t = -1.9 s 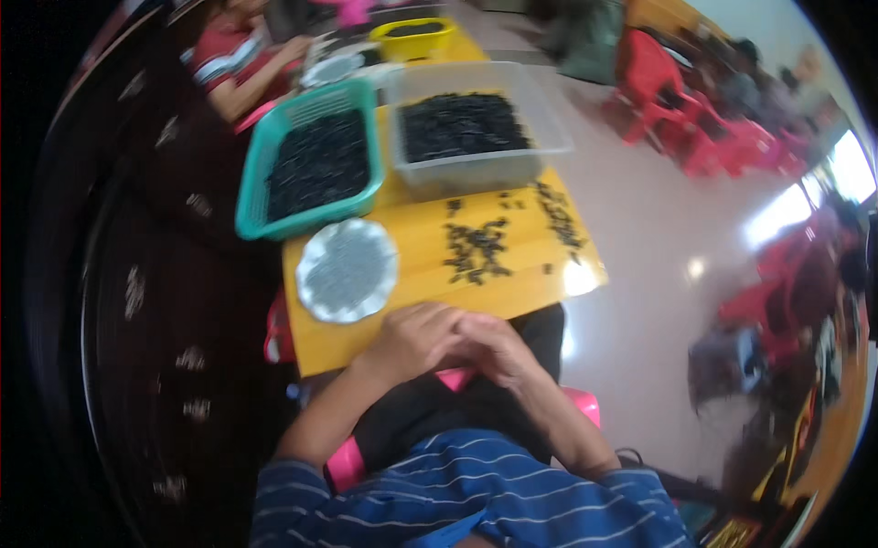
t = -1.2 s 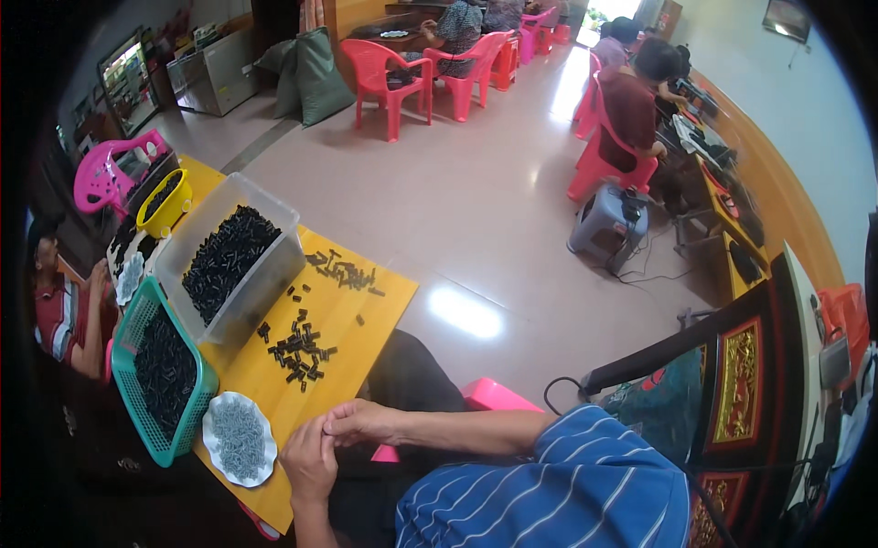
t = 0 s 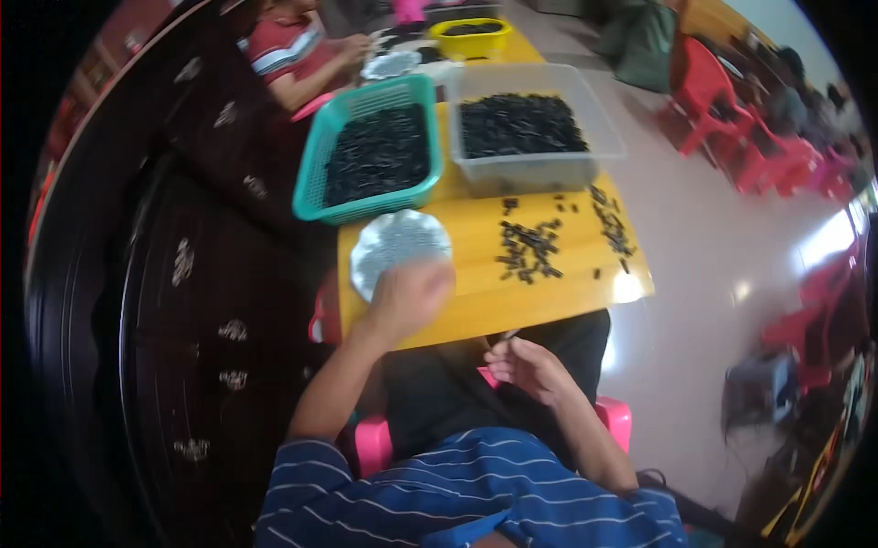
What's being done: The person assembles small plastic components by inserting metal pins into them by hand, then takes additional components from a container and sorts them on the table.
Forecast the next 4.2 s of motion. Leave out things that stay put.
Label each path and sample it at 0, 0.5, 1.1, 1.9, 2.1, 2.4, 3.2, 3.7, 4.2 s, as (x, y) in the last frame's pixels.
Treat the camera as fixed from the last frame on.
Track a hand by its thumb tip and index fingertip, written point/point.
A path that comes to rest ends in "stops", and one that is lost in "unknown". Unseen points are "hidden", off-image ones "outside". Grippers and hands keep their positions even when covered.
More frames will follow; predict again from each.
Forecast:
handful of black plastic parts: hidden hidden hidden hidden hidden (492, 335) (504, 333) (512, 332) (514, 332)
left hand: (443, 277)/(445, 272) (441, 225)/(446, 202) (513, 246)/(515, 224) (515, 263)/(520, 242) (514, 261)/(520, 245) (512, 260)/(520, 248) (522, 322)/(531, 312) (551, 273)/(559, 258) (537, 305)/(548, 290)
right hand: (513, 338)/(493, 350) (539, 317)/(505, 325) (532, 313)/(500, 318) (521, 314)/(487, 320) (509, 314)/(476, 319) (507, 315)/(477, 318) (510, 315)/(495, 308) (517, 312)/(494, 309) (519, 313)/(499, 309)

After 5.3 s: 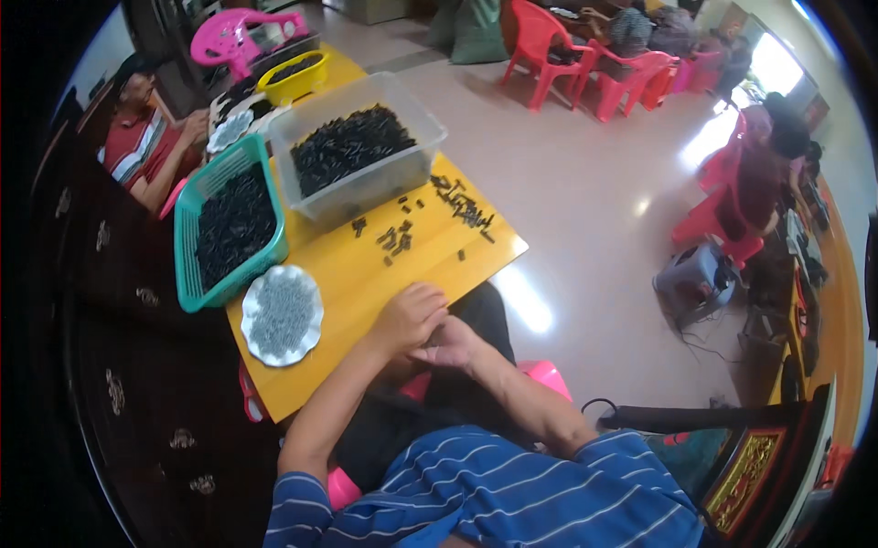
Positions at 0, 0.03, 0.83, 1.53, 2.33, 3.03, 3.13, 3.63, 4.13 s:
handful of black plastic parts: hidden hidden (434, 328) (402, 229) (366, 98) hidden hidden hidden hidden
left hand: (442, 309)/(444, 298) (445, 311)/(446, 301) (427, 274)/(433, 272) (474, 363)/(476, 350) (421, 392)/(418, 383) (310, 440)/(316, 439) (305, 449)/(310, 446) (349, 405)/(351, 405) (364, 385)/(367, 389)
right hand: (423, 308)/(403, 313) (424, 306)/(403, 312) (429, 306)/(411, 308) (446, 329)/(432, 330) (399, 87)/(377, 103) (406, 280)/(408, 286) (401, 282)/(403, 288) (411, 272)/(416, 286) (433, 275)/(439, 280)

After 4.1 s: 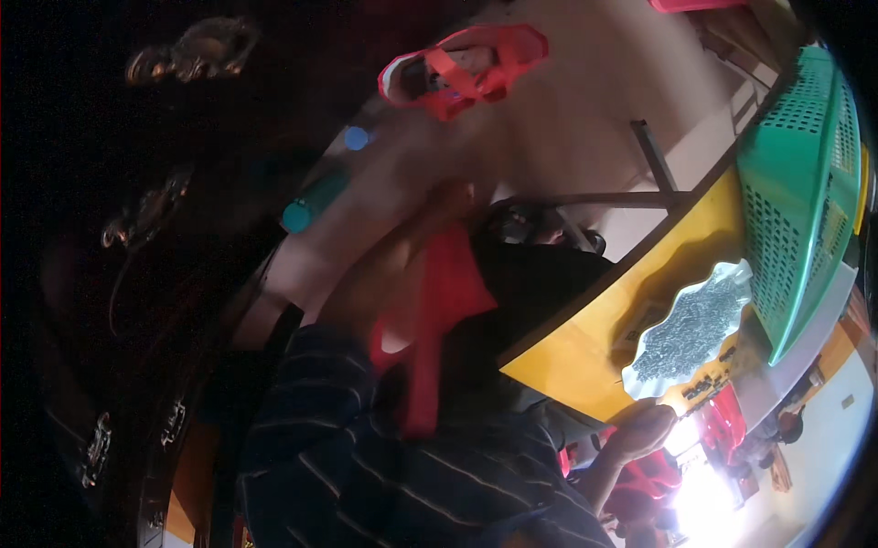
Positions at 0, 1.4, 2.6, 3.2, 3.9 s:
red bag with handles: (461, 71) (452, 62) (417, 57) (376, 57) (376, 57)
left hand: (473, 197)/(467, 199) (393, 67)/(396, 35) (419, 116)/(405, 66) (758, 304)/(773, 279) (807, 417)/(811, 396)
right hand: (658, 404)/(652, 408) (662, 393)/(650, 385) (657, 396)/(647, 389) (658, 402)/(646, 397) (652, 395)/(644, 387)

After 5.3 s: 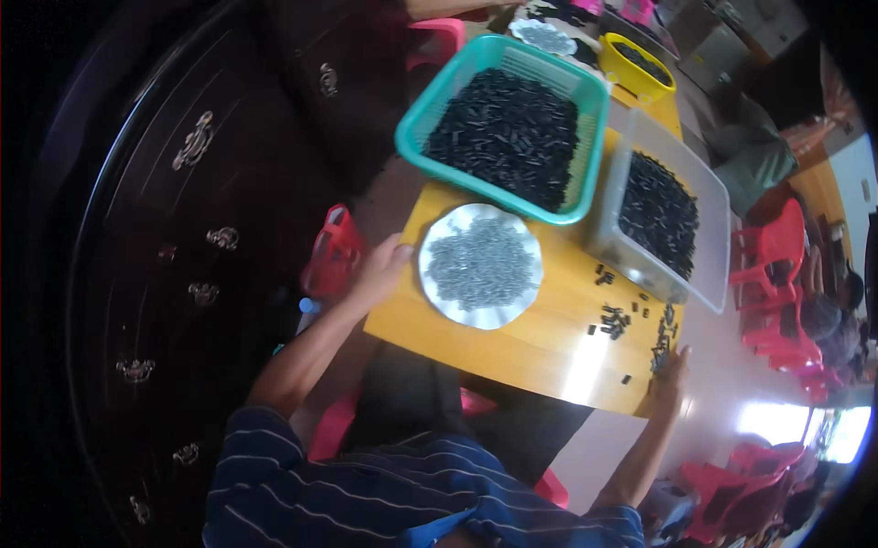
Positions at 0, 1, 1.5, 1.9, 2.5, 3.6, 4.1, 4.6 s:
yellow folding table: (562, 260) (587, 264) (569, 275) stops
left hand: (407, 244)/(410, 240) (433, 240)/(430, 241) (375, 218)/(364, 202) (375, 191)/(364, 175) (382, 187)/(377, 168) (391, 240)/(380, 217) (386, 269)/(379, 246) (383, 254)/(383, 245)
right hand: (686, 344)/(661, 339) (716, 355)/(701, 351) (532, 347)/(534, 343) (571, 367)/(562, 377) (567, 357)/(559, 376) (582, 363)/(578, 374) (575, 343)/(572, 356) (574, 356)/(571, 361)

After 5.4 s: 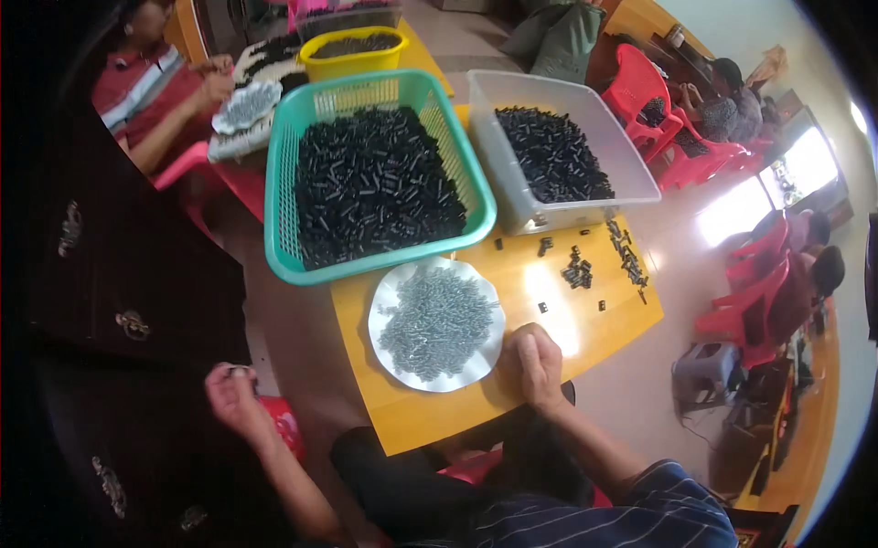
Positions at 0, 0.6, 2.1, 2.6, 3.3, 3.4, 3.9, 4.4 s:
small black plastic part: (236, 371) (509, 160) hidden hidden hidden hidden hidden hidden
left hand: (240, 371)/(231, 367) (504, 184)/(501, 154) (366, 400)/(367, 392) (366, 407)/(366, 394) (365, 401)/(368, 385) (367, 400)/(371, 386) (376, 417)/(376, 407) (373, 422)/(372, 410)
right hand: (527, 333)/(514, 348) (533, 380)/(523, 392) (580, 317)/(569, 316) (579, 326)/(566, 321) (584, 328)/(560, 325) (585, 327)/(562, 326) (589, 331)/(568, 335) (585, 343)/(564, 349)

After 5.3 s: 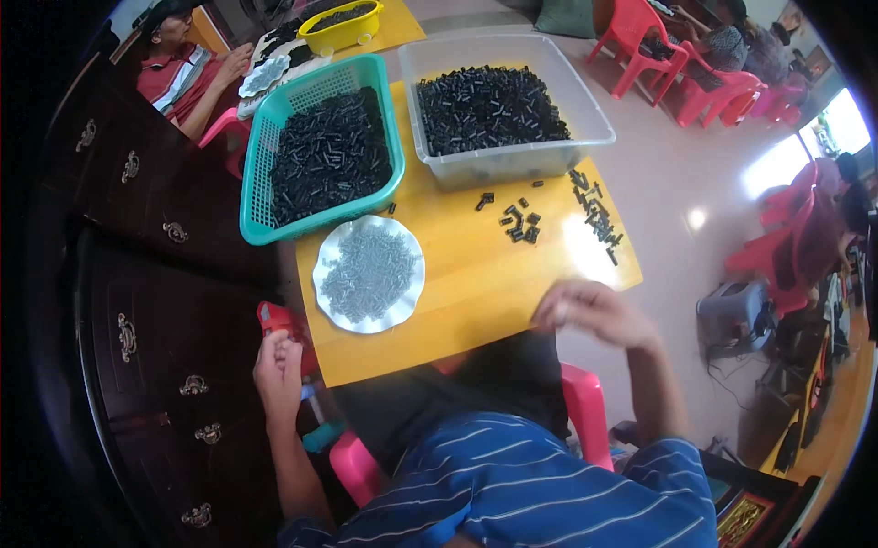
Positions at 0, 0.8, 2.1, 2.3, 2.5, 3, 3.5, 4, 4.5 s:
handful of black plastic parts: hidden hidden hidden hidden hidden (509, 146) (524, 114) (523, 137) (480, 226)
left hand: (302, 347)/(300, 334) (440, 346)/(439, 342) (456, 251)/(457, 226) (482, 166)/(472, 150) (489, 152)/(477, 151) (485, 158)/(474, 153) (501, 174)/(499, 128) (503, 266)/(454, 213) (485, 250)/(455, 215)
right hand: (555, 300)/(543, 312) (503, 138)/(501, 139) (539, 138)/(527, 132) (527, 139)/(517, 133) (494, 134)/(499, 146) (484, 152)/(484, 151) (496, 94)/(504, 106) (496, 107)/(499, 125) (467, 226)/(477, 224)

